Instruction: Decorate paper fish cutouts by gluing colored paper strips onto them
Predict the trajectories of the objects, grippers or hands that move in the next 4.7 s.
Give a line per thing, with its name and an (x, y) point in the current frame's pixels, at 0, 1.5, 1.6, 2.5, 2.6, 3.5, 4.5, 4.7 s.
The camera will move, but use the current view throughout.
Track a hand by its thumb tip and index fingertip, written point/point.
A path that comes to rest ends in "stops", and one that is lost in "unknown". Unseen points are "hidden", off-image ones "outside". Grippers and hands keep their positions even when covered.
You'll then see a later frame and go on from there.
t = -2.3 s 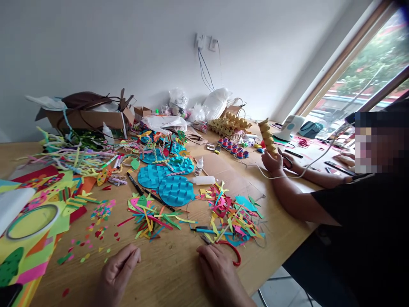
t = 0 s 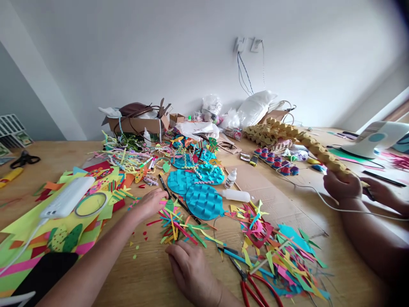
green paper fish cutout: (169, 206) (169, 206) (169, 206) (169, 204) (170, 199) (174, 252) (177, 283) (178, 280)
right hand: (173, 256)/(165, 256) (173, 257)/(167, 261) (174, 258)/(168, 262) (172, 259)/(168, 264) (172, 259)/(168, 264) (185, 246)/(186, 245) (201, 257)/(197, 246) (238, 211)/(231, 201)

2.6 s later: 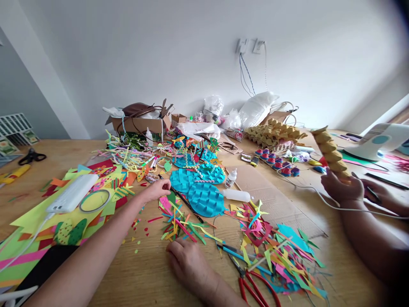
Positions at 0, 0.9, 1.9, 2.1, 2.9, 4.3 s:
green paper fish cutout: (171, 197) (175, 248) (177, 277) (178, 274) (179, 272) hidden
translucent white glue bottle: (236, 195) (236, 195) (236, 195) (236, 195) (244, 190) (214, 272)
left hand: (174, 190)/(175, 186) (169, 233)/(164, 233) (162, 286)/(176, 283) (161, 288)/(176, 280) (162, 289)/(173, 280) (195, 281)/(201, 263)
right hand: (172, 254)/(169, 258) (185, 241)/(186, 240) (201, 253)/(197, 242) (237, 210)/(231, 200) (247, 199)/(244, 188) (215, 288)/(218, 254)

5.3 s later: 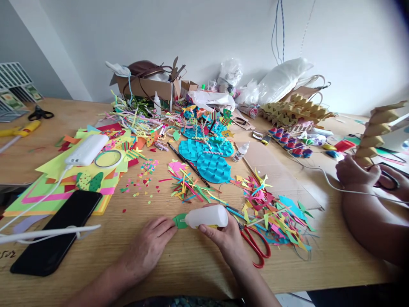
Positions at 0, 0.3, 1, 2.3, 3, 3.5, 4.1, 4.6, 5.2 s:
translucent white glue bottle: (206, 217) (203, 216) (193, 210) (191, 208) stops
right hand: (200, 225)/(204, 213) (196, 224)/(203, 215) (183, 219)/(192, 211) (180, 218)/(188, 212) (177, 218)/(185, 212) (177, 215)/(184, 211) stops

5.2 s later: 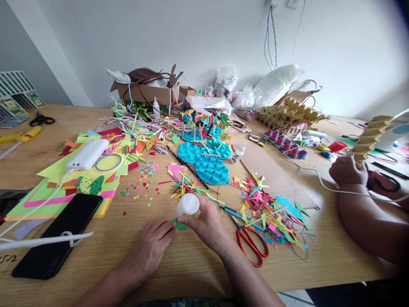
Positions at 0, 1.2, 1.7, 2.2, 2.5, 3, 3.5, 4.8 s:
translucent white glue bottle: (187, 206) (187, 210) (191, 214) (196, 210) (196, 211) (198, 208) (195, 207) (187, 204)
left hand: (168, 236)/(179, 233) (170, 238)/(179, 233) (170, 237)/(179, 232) (168, 238)/(178, 233) (168, 237)/(180, 232) (173, 242)/(184, 231) stops
right hand: (175, 215)/(184, 211) (176, 222)/(184, 213) (179, 225)/(186, 215) (185, 221)/(191, 213) (185, 222)/(190, 210) (186, 219)/(191, 210) (185, 215)/(190, 208) (177, 214)/(185, 209)

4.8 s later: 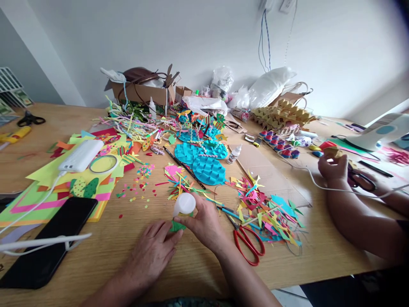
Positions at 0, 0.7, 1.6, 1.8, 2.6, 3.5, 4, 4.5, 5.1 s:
translucent white glue bottle: (185, 205) (182, 206) (185, 208) (188, 206) (187, 212) (194, 210) (186, 214) (186, 216) (188, 217)
left hand: (172, 243)/(182, 233) (174, 243)/(182, 234) (173, 242)/(181, 234) (172, 242)/(182, 233) (172, 241)/(180, 234) (173, 240)/(181, 233) (168, 240)/(175, 234) stops
right hand: (175, 216)/(183, 210) (173, 215)/(179, 210) (176, 218)/(184, 213) (175, 216)/(182, 211) (177, 222)/(186, 217) (179, 222)/(187, 213) (175, 225)/(182, 216) (172, 230)/(181, 221) (175, 229)/(182, 219)

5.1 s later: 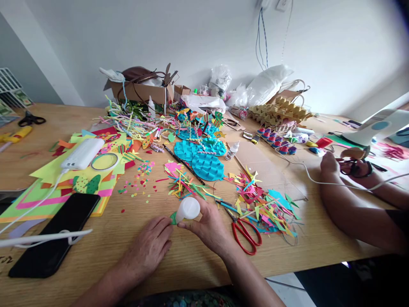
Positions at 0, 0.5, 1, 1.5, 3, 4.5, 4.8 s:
translucent white glue bottle: (188, 210) (191, 209) (186, 207) (183, 207) (187, 198) (192, 198) (192, 199)
right hand: (176, 221)/(182, 211) (181, 219)/(187, 210) (174, 220)/(183, 212) (172, 220)/(182, 214) (175, 208)/(183, 201) (181, 207)/(187, 197) (182, 209)/(188, 199)

